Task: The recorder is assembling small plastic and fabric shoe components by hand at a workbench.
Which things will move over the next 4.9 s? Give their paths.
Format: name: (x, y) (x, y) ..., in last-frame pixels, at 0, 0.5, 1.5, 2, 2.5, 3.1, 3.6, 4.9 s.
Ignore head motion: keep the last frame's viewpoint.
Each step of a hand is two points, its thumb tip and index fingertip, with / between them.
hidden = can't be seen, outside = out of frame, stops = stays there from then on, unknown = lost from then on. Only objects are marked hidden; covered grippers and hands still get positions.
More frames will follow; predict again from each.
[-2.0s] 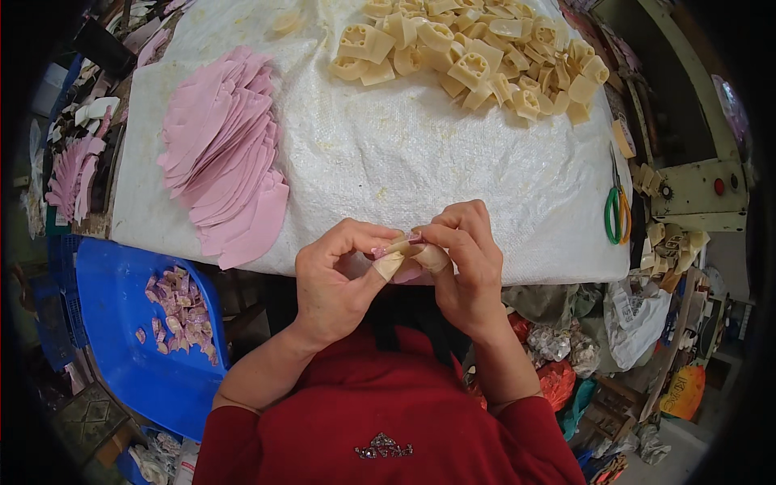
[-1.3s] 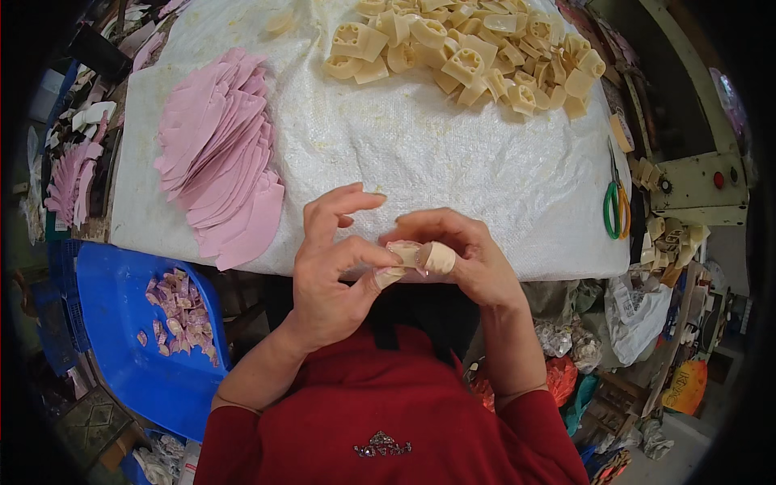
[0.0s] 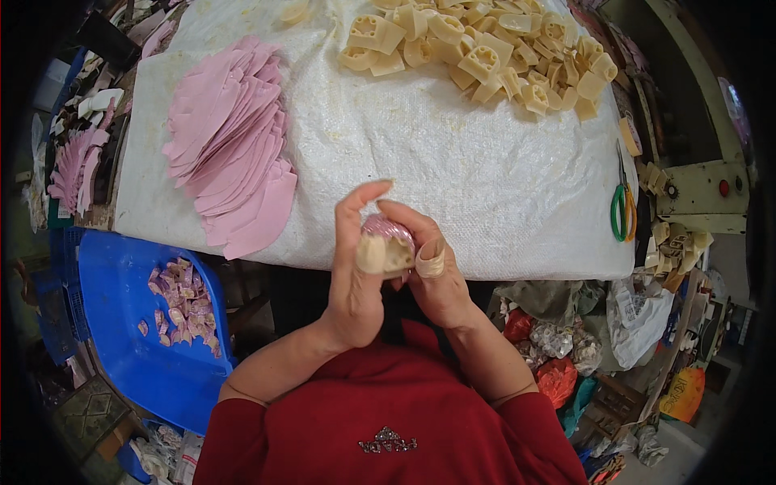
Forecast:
plastic heel wrapped in pink glitter fabric: (392, 246) (386, 236) (399, 244) (402, 243) (199, 274) hidden hidden hidden
curved pink fabric strip: (270, 215) (270, 215) (270, 215) (270, 215) (270, 215) (270, 240) (361, 183) (361, 210)
left hand: (368, 241)/(385, 192) (332, 232)/(376, 164) (401, 258)/(399, 218) (412, 246)/(391, 223) (215, 272)/(182, 267) (220, 286)/(217, 265) (350, 180)/(381, 171) (344, 212)/(375, 193)
right hand: (407, 246)/(378, 229) (438, 219)/(396, 188) (415, 216)/(406, 220) (416, 216)/(400, 207) (359, 204)/(344, 182) (332, 208)/(309, 205) (473, 129)/(487, 105) (424, 244)/(442, 208)

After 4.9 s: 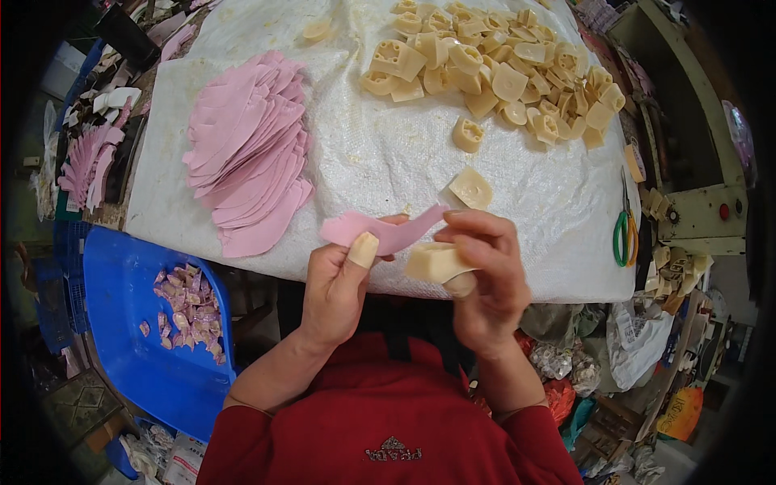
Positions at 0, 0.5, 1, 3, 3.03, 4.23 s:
curved pink fabric strip: (383, 234) (385, 242) (389, 240) (436, 266) (437, 270) (422, 287)
beige plastic heel block: (435, 263) (418, 269) (417, 253) (410, 287) stops
left hand: (367, 235)/(395, 218) (374, 253)/(410, 238) (367, 249)/(383, 229) (401, 297)/(396, 293) (401, 298)/(397, 294) (411, 287)/(404, 291)
right hand: (442, 270)/(463, 239) (423, 266)/(441, 257) (430, 262)/(433, 249) (454, 265)/(438, 255) (458, 266)/(439, 257) (421, 283)/(416, 248)

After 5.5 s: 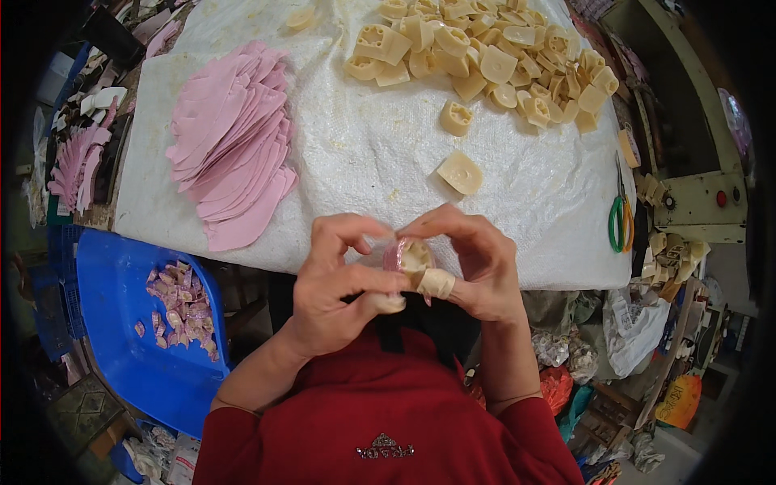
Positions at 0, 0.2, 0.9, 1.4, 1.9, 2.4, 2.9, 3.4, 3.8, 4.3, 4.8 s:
curved pink fabric strip: (393, 256) (383, 258) (398, 300) (378, 236) (402, 241) (395, 279) (404, 274) (359, 248) hidden hidden hidden
beige plastic heel block: (412, 257) (399, 269) (394, 282) (392, 250) (401, 250) (395, 262) (400, 257) (341, 249) hidden hidden hidden
curved pink fabric strip: hidden hidden hidden hidden hidden hidden hidden hidden hidden (283, 217) (336, 208)
curved pink fabric strip: hidden hidden hidden hidden hidden hidden hidden (263, 220) (263, 220) (281, 214) (331, 205)
left hand: (399, 294)/(399, 263) (381, 271)/(400, 207) (391, 270)/(388, 201) (370, 247)/(388, 195) (417, 293)/(377, 190) (385, 276)/(403, 230) (421, 263)/(391, 239) (358, 254)/(315, 231) (163, 302)/(141, 299) (303, 287)/(317, 261) (322, 213)/(358, 226)
right hand: (415, 277)/(417, 224) (400, 288)/(406, 234) (387, 261)/(370, 249) (402, 251)/(382, 214) (397, 250)/(396, 223) (410, 243)/(402, 244) (422, 236)/(399, 230) (424, 216)/(387, 206) (314, 230)/(290, 212) (328, 238)/(316, 219) (464, 187)/(462, 150)

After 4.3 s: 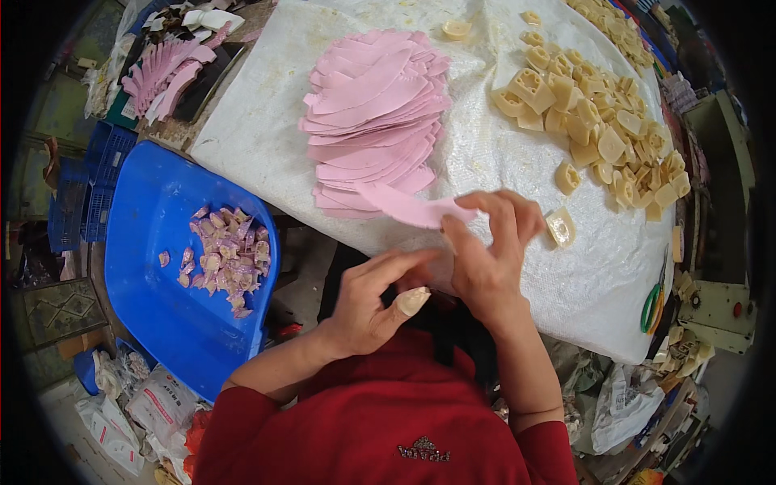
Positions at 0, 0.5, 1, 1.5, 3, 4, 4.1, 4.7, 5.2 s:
beige plastic heel block: (559, 227) (554, 228) (563, 217) (575, 203) (534, 281) (513, 271) (512, 270) (517, 276) (511, 288)
curved pink fabric strip: (412, 211) (464, 222) (471, 246) (430, 274) (500, 242) (496, 262) (496, 261) (507, 278) (520, 307)
curved pink fabric strip: (412, 207) (463, 218) (471, 235) (452, 191) (444, 195) stops
left hand: (419, 284)/(429, 263) (453, 221)/(476, 244) (472, 249)/(469, 258) (420, 270)/(430, 273) (495, 255)/(524, 241) (491, 264)/(501, 254) (490, 266)/(500, 256) (501, 283)/(509, 263) (515, 289)/(503, 284)
right hand: (446, 245)/(448, 225) (554, 239)/(564, 208) (512, 255)/(509, 244) (494, 210)/(491, 198) (537, 285)/(562, 278) (520, 289)/(530, 276) (518, 290)/(527, 275) (507, 285)/(525, 274) (500, 305)/(504, 289)

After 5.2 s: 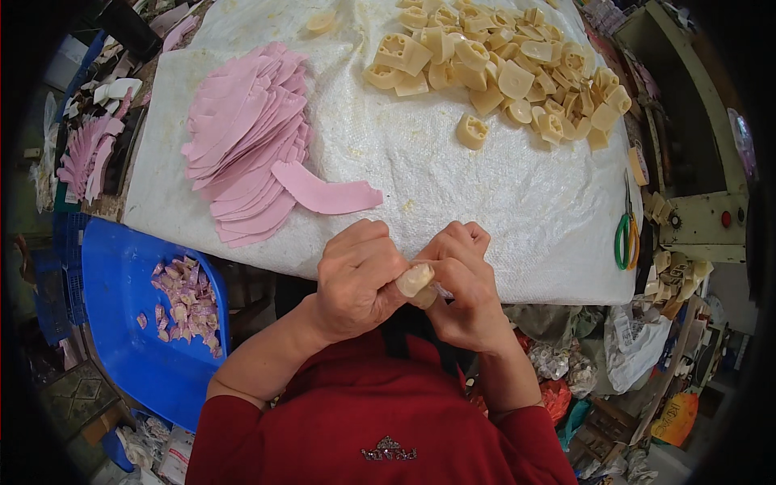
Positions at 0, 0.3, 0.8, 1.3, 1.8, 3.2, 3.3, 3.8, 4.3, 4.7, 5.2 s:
beige plastic heel block: (420, 272) (396, 244) (411, 284) (401, 265) (417, 293) (415, 246) (419, 248) (429, 257) (403, 264) (415, 292) (399, 257)
curved pink fabric strip: (436, 289) (390, 277) (435, 258) (388, 280) (429, 303) (418, 277) (421, 273) (409, 258) (395, 245) (417, 311) (391, 248)
left hand: (421, 272)/(406, 271) (376, 258)/(389, 256) (397, 294)/(397, 288) (392, 283)/(397, 279) (400, 295)/(395, 302) (416, 255)/(406, 248) (420, 260)/(409, 250) (421, 286)/(419, 275) (401, 259)/(409, 207) (406, 281)/(415, 218) (396, 252)/(392, 198)
right hand: (423, 290)/(411, 274) (413, 283)/(420, 258) (463, 265)/(440, 252) (431, 282)/(410, 259) (435, 294)/(414, 237) (424, 253)/(429, 237) (423, 251)/(434, 239) (436, 273)/(432, 232) (405, 283)/(416, 237) (404, 265)/(393, 266) (417, 267)/(393, 224)

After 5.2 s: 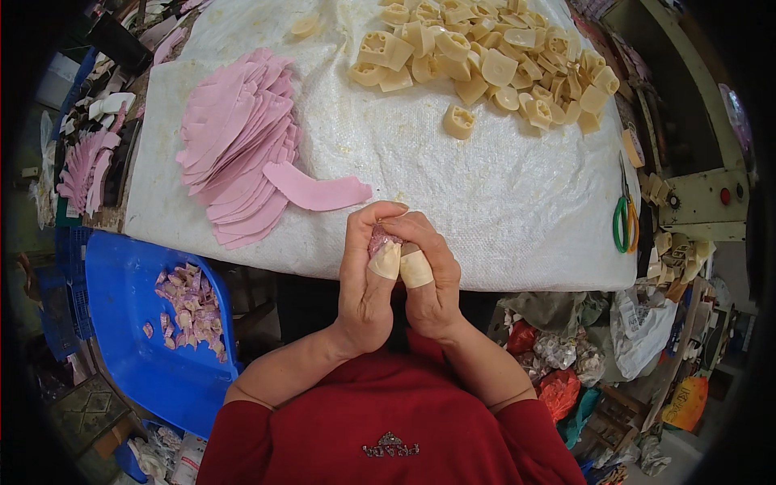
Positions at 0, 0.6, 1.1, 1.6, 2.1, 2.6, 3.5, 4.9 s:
beige plastic heel block: (390, 249) (395, 241) (405, 265) (409, 262) (401, 252) (199, 274) hidden hidden
beige plastic heel block: (458, 121) (458, 121) (458, 121) (458, 121) (458, 121) (458, 121) (457, 123) (405, 254)
curved pink fabric strip: (381, 240) (395, 229) (399, 281) (413, 279) (406, 272) (201, 265) hidden hidden
curved pink fabric strip: (314, 193) (314, 193) (314, 193) (314, 193) (314, 193) (316, 193) (376, 209) (363, 228)
left hand: (386, 243)/(381, 190) (417, 311)/(386, 192) (383, 274)/(407, 228) (423, 272)/(402, 243) (412, 248)/(388, 230) (213, 275)/(182, 261) (355, 204)/(387, 188) (363, 245)/(398, 229)
right hand: (407, 257)/(382, 216) (395, 252)/(405, 225) (425, 239)/(416, 241) (436, 244)/(406, 237) (414, 232)/(394, 214) (358, 201)/(357, 171) (459, 125)/(467, 116) (413, 251)/(429, 243)

